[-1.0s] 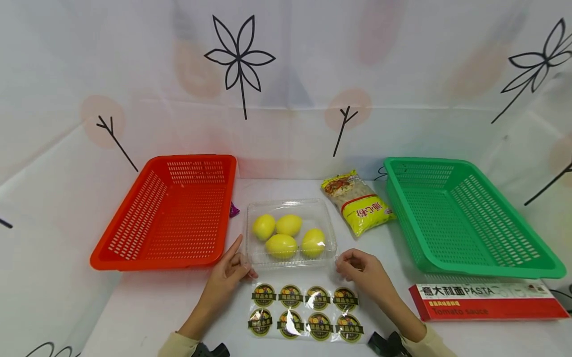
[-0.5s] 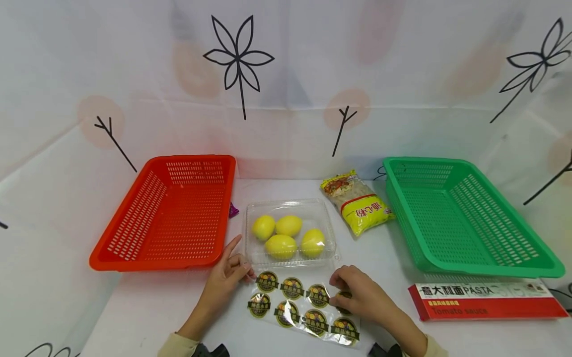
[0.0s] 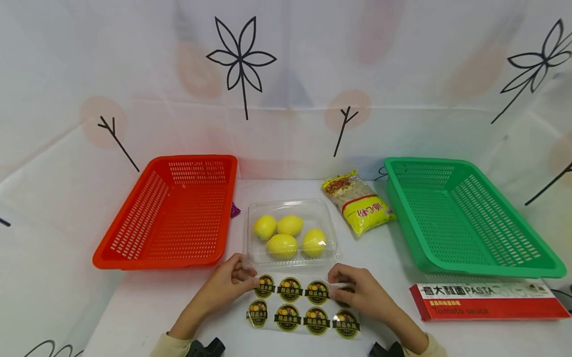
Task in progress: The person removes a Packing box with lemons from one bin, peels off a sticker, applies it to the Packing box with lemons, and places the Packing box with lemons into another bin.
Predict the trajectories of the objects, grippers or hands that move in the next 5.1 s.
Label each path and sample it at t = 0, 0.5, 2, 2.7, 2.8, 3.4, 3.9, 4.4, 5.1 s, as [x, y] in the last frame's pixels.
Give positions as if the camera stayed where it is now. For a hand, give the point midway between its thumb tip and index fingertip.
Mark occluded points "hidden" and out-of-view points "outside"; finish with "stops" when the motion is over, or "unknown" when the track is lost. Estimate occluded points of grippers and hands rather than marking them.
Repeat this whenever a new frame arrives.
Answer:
sheet of round stickers: [302, 305] [314, 290] [314, 289] [313, 289] [313, 289] [311, 289] [309, 297] [309, 302] [310, 303]
round black and gold sticker: [257, 313] [272, 310] [275, 309] [275, 311] [275, 311] [278, 319] [280, 312] [284, 299] [286, 290]
left hand: [263, 275] [273, 303] [283, 317] [284, 319] [284, 319] [282, 298] [280, 294] [271, 299] [286, 296]
right hand: [336, 291] [345, 267] [300, 311] [294, 312] [291, 313] [292, 317] [295, 314] [300, 303] [301, 291]

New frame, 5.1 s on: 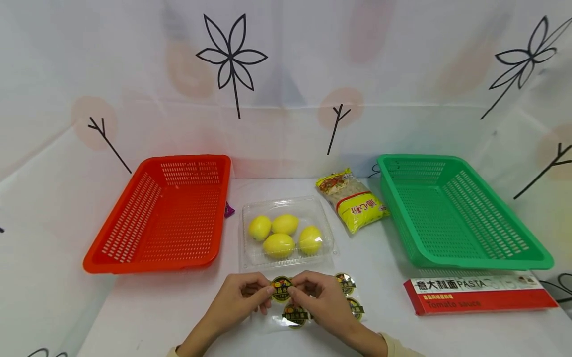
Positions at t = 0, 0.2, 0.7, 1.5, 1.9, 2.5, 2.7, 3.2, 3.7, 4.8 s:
round black and gold sticker: [282, 289] [283, 281] [288, 248] [284, 218] stops
left hand: [282, 295] [282, 286] [286, 255] [282, 226] [281, 226] [281, 226] [281, 226] [281, 227] [283, 220] [285, 221]
right hand: [296, 290] [298, 280] [306, 250] [300, 219] [299, 219] [299, 221] [299, 221] [299, 220] [292, 221] [291, 226]

